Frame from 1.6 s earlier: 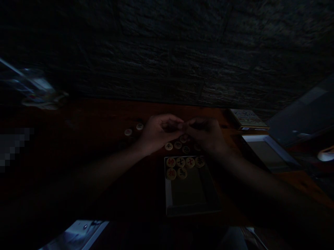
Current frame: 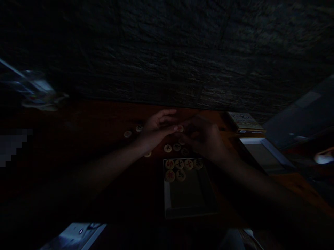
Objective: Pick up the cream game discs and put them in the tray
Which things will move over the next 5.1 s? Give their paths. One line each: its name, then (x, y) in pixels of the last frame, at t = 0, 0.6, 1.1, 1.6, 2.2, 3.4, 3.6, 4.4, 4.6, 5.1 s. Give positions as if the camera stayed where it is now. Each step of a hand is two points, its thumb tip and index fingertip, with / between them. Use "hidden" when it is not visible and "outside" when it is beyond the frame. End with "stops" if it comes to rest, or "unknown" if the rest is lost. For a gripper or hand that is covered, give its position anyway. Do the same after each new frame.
cream game disc with red character: (180, 128) (181, 127) (193, 120) (200, 145) hidden (190, 176) stops
cream game disc: (127, 134) (127, 134) (127, 134) (127, 134) (127, 134) (127, 134) (127, 134) (127, 134) (127, 133) (152, 126)
left hand: (180, 127)/(177, 112) (175, 120)/(174, 112) (172, 119)/(175, 117) (174, 120)/(176, 119) (174, 121)/(177, 120) (139, 86)/(147, 87) (121, 79)/(129, 82) (137, 126)/(136, 120) (132, 138)/(133, 134) (157, 129)/(159, 123)
right hand: (178, 134)/(180, 130) (181, 132)/(180, 126) (196, 119)/(192, 122) (205, 152)/(197, 144) (206, 184)/(187, 180) (191, 113)/(190, 117) (193, 120)/(190, 121) (192, 125)/(186, 125) (193, 124)/(186, 124) (184, 125)/(179, 126)

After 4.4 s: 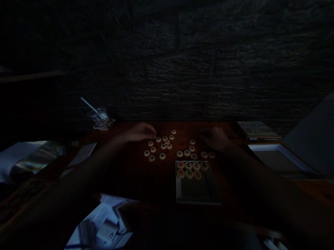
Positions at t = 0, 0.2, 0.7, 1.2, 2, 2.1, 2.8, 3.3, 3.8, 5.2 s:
cream game disc: (150, 143) (150, 143) (167, 136) (184, 139) (182, 140) (182, 141) (182, 141) (181, 140) stops
left hand: (157, 137)/(156, 133) (154, 146)/(154, 143) (170, 138)/(172, 134) (187, 142)/(185, 134) (185, 146)/(185, 137) (185, 146)/(186, 137) (183, 145)/(184, 139) (183, 141)/(183, 137) (186, 148)/(185, 137) (185, 144)/(184, 135)
right hand: (201, 135)/(196, 135) (201, 134)/(196, 135) (191, 134)/(188, 136) (183, 138)/(184, 136) (180, 141)/(181, 139) (179, 143)/(181, 141) (180, 143)/(180, 143) (180, 141)/(178, 141) (180, 142)/(179, 141) (181, 140)/(179, 139)

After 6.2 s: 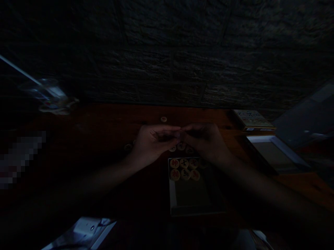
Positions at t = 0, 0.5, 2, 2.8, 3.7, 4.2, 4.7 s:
left hand: (182, 142)/(182, 129) (179, 131)/(179, 126) (183, 139)/(180, 127) (181, 131)/(181, 137) (181, 131)/(179, 140) stops
right hand: (174, 135)/(175, 135) (174, 139)/(174, 134) (179, 126)/(177, 135) (176, 141)/(171, 128) (177, 143)/(169, 128) (177, 144)/(171, 130) (177, 144)/(173, 129)

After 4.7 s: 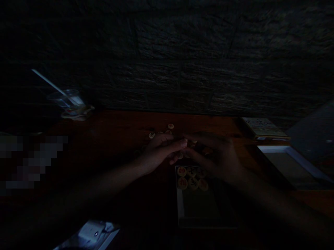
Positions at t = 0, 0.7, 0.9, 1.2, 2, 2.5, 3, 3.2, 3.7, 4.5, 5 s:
cream game disc: (186, 144) (186, 144) (186, 144) (186, 144) (186, 145) (182, 138) (186, 143) (186, 141) (184, 144) (186, 141) (185, 140)
left hand: (189, 141)/(186, 149) (188, 140)/(187, 152) (189, 142)/(186, 150) (188, 140)/(185, 152) (188, 141)/(188, 152) (186, 139)/(188, 133) (189, 148)/(191, 135) (188, 147)/(189, 135) (185, 143)/(190, 136) (187, 148)/(190, 134) (187, 147)/(189, 131)
right hand: (185, 152)/(181, 137) (186, 152)/(182, 137) (185, 152)/(181, 136) (185, 152)/(179, 136) (184, 151)/(180, 139) (190, 143)/(182, 138) (183, 144)/(187, 142) (184, 144)/(186, 140) (182, 146)/(187, 143) (184, 142)/(186, 141) (185, 147)/(185, 139)

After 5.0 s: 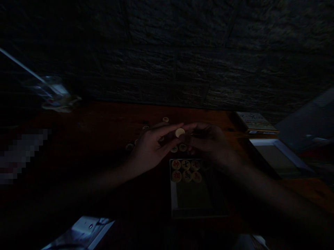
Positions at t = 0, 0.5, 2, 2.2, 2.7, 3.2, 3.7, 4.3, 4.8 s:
cream game disc: (180, 133) (179, 130) (190, 131) (204, 161) hidden hidden hidden hidden hidden
left hand: (182, 141)/(184, 124) (179, 134)/(184, 122) (171, 122)/(177, 122) (174, 126)/(179, 125) (177, 132)/(182, 129) (178, 133)/(182, 128) (172, 125)/(175, 122) (152, 110)/(150, 122) (154, 112)/(153, 123)
right hand: (180, 140)/(181, 132) (181, 136)/(179, 131) (190, 141)/(190, 129) (209, 169)/(202, 162) (211, 186)/(196, 180) (211, 184)/(194, 178) (222, 164)/(218, 158) (204, 124)/(199, 125) (201, 126)/(197, 127)

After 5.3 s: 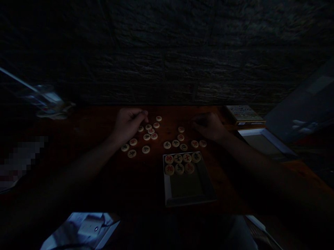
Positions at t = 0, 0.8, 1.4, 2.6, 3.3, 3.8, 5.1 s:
cream game disc: (131, 153) (131, 153) (131, 153) (131, 153) (131, 153) (133, 154) (178, 126)
left hand: (147, 113)/(148, 123) (138, 108)/(141, 114) (138, 113)/(141, 115) (145, 139)/(143, 132) (128, 157)/(135, 148) (135, 159)/(135, 153) (182, 128)/(180, 123)
right hand: (192, 124)/(189, 126) (193, 124)/(189, 126) (193, 123)/(190, 126) (193, 124)/(189, 126) (192, 124)/(190, 126) (192, 124)/(190, 127) (179, 124)/(178, 124)

